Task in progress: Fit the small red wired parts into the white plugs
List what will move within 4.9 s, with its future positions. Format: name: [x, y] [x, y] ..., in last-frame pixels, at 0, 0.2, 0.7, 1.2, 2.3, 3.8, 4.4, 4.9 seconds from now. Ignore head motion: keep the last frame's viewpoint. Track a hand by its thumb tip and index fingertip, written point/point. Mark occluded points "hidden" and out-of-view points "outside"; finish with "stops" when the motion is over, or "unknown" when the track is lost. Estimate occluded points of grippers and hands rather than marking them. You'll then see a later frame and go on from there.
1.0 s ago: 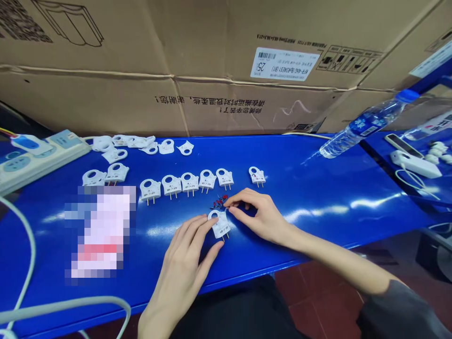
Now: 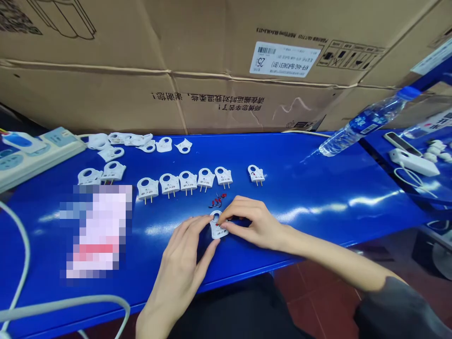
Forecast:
white plug with ring hole: [218, 226] [218, 226] [219, 227] [222, 224] [227, 222] [239, 175] stops
white plug with ring hole: [223, 175] [223, 175] [223, 175] [223, 175] [223, 175] [223, 175] [223, 175] [212, 206]
right hand: [221, 225]/[218, 227] [222, 225]/[217, 225] [221, 226]/[213, 226] [227, 232]/[214, 205] [229, 238]/[217, 209] [236, 191]/[225, 165] [229, 191]/[216, 163] [220, 226]/[203, 190]

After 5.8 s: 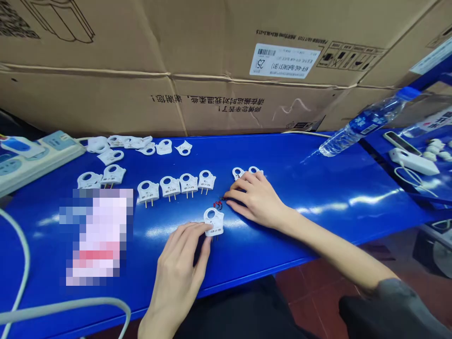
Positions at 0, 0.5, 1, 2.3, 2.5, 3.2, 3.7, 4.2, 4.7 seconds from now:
white plug with ring hole: [213, 221] [212, 222] [218, 222] [220, 220] [221, 219] [227, 184] [225, 179] stops
white plug with ring hole: [207, 180] [207, 180] [207, 180] [207, 180] [207, 180] [207, 180] [207, 180] [207, 181] [212, 214]
small red wired part: [222, 200] [225, 198] [217, 221] [217, 222] [217, 221] [224, 185] [223, 180] stops
left hand: [208, 239]/[213, 228] [209, 238]/[211, 228] [213, 237]/[214, 228] [215, 234]/[216, 226] [215, 235]/[216, 227] [216, 236]/[212, 220] [217, 237]/[215, 222] [214, 238]/[211, 219] [208, 234]/[207, 216]
right hand: [227, 201]/[225, 197] [229, 197]/[226, 198] [218, 220]/[216, 220] [222, 232]/[212, 209] [228, 233]/[209, 209] [233, 195]/[221, 175] [230, 189]/[217, 164] [208, 198]/[196, 164] [219, 235]/[200, 189]

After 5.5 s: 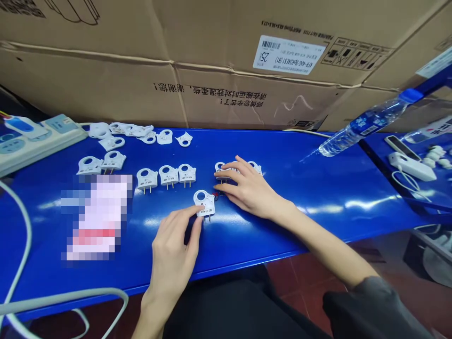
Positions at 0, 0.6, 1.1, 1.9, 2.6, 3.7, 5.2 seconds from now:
white plug with ring hole: [205, 203] [206, 206] [211, 207] [213, 210] [213, 209] [212, 208] [206, 171]
small red wired part: hidden [218, 189] [211, 201] [211, 205] [210, 206] [210, 206] [203, 171]
left hand: [202, 219]/[205, 207] [203, 220]/[206, 209] [206, 222]/[210, 210] [206, 224]/[212, 214] [206, 224]/[211, 213] [205, 223]/[209, 213] [202, 220]/[194, 204]
right hand: [225, 191]/[216, 189] [223, 189]/[220, 190] [216, 200]/[208, 201] [213, 205]/[209, 205] [213, 206]/[205, 205] [215, 207]/[206, 205] [212, 179]/[200, 157]

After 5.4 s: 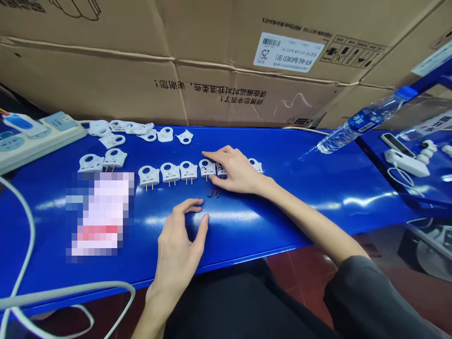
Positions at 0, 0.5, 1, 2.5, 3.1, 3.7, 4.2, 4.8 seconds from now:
white plug with ring hole: [188, 169] [188, 169] [197, 206] [199, 216] [198, 211] [201, 211] [198, 211] [195, 209]
small red wired part: hidden hidden hidden hidden hidden [220, 196] [214, 196] [197, 207]
left hand: [205, 216]/[197, 201] [200, 214]/[192, 199] [179, 222]/[179, 208] [192, 232]/[197, 222] [191, 227]/[195, 219] [192, 226]/[197, 215] [191, 228]/[195, 217] [189, 225]/[189, 210]
right hand: [212, 176]/[202, 153] [192, 185]/[181, 155] [200, 224]/[191, 191] [227, 205]/[220, 203] [224, 205]/[221, 205] [225, 197]/[220, 198] [220, 198]/[214, 199] [200, 206]/[196, 208]

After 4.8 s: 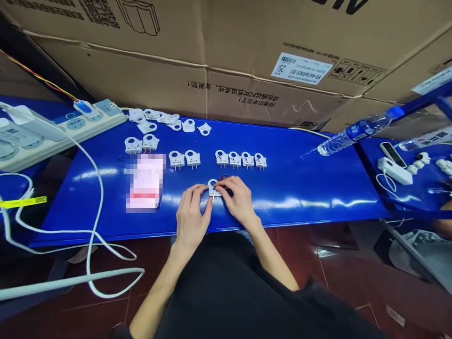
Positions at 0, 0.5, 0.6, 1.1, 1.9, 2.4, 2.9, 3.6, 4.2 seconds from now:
left hand: [209, 198]/[209, 188] [207, 189]/[209, 183] [208, 187]/[209, 183] [207, 186]/[208, 186] [205, 185]/[207, 186] [206, 187]/[208, 186] [206, 187]/[208, 188] [200, 187]/[205, 185] [199, 186]/[202, 182]
right hand: [217, 186]/[213, 187] [214, 187]/[213, 188] [215, 187]/[213, 188] [214, 186]/[212, 186] [210, 189]/[212, 186] [214, 186]/[212, 186] [214, 187]/[212, 187] [215, 192]/[217, 181] [209, 204]/[208, 175]

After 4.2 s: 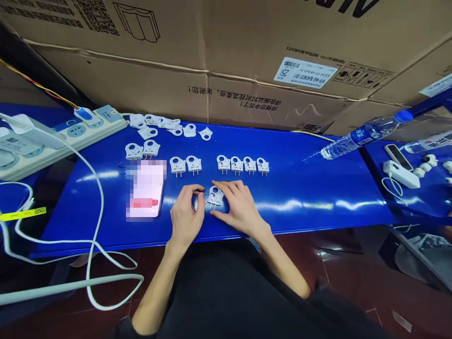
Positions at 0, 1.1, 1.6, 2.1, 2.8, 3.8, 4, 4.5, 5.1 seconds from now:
white plug with ring hole: [215, 196] [209, 163] stops
white plug with ring hole: [194, 164] [194, 164] [193, 165] [211, 197] [213, 197] [214, 198] [214, 199] [212, 198] [211, 200]
small red wired part: hidden hidden hidden hidden hidden hidden hidden [220, 196] [211, 196]
left hand: [201, 193]/[204, 189] [201, 193]/[198, 185] [198, 192]/[193, 184] [201, 197]/[202, 195] [207, 205]/[209, 201] [211, 210]/[210, 199] stops
right hand: [211, 211]/[211, 182] [208, 177]/[202, 151] [195, 178]/[188, 154] [207, 213]/[210, 189] [233, 195]/[228, 183] [226, 202]/[225, 195] [225, 201]/[224, 193] [223, 199]/[221, 194] [213, 199]/[211, 195]

